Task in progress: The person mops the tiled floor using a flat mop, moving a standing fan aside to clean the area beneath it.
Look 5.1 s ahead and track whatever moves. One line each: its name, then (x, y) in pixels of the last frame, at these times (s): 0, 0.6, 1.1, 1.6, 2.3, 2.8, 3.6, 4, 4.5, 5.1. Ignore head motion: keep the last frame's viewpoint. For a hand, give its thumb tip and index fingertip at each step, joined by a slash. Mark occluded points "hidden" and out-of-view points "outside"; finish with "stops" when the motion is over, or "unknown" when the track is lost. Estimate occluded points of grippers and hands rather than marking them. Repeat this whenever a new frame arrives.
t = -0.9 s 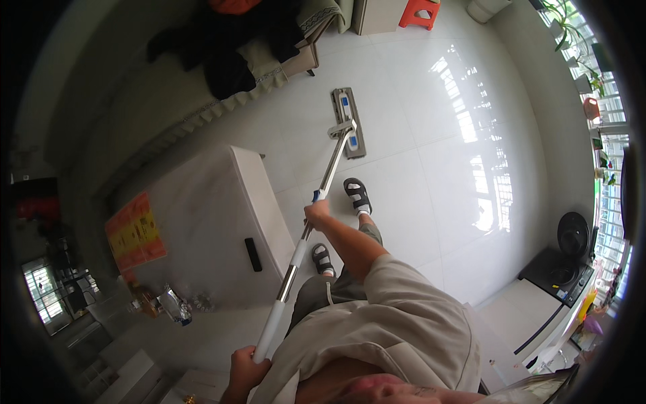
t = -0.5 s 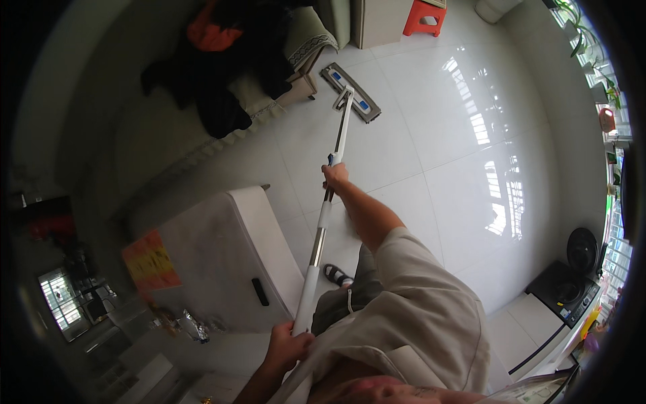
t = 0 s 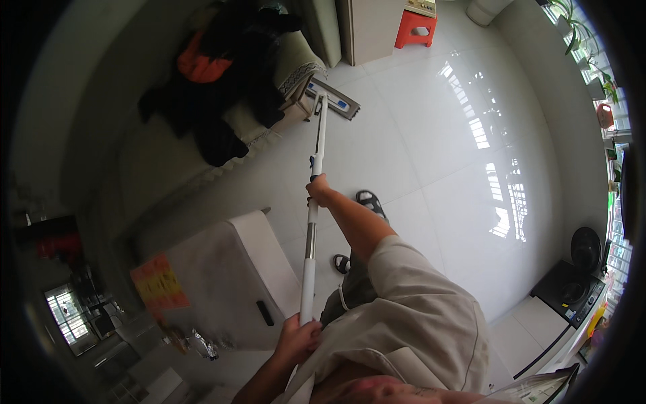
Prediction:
flat mop with long white and silver handle: (318, 164) (313, 62) (324, 75) (342, 163) (341, 275) (327, 272) (317, 248) (311, 266) (332, 267) (310, 258)
left hand: (319, 324)/(314, 323) (352, 187)/(349, 186) (383, 178)/(379, 179) (378, 309)/(376, 310) outside/(355, 403) (364, 402)/(359, 398) (378, 369)/(373, 366) (375, 384)/(372, 382) (392, 382)/(390, 381) (355, 382)/(353, 382)
right hand: (310, 181)/(313, 181) (306, 101)/(304, 95) (325, 100)/(328, 97) (343, 184)/(346, 179) (340, 286)/(343, 288) (330, 295)/(335, 285) (322, 264)/(327, 262) (322, 287)/(323, 276) (334, 281)/(342, 285) (321, 261)/(325, 251)

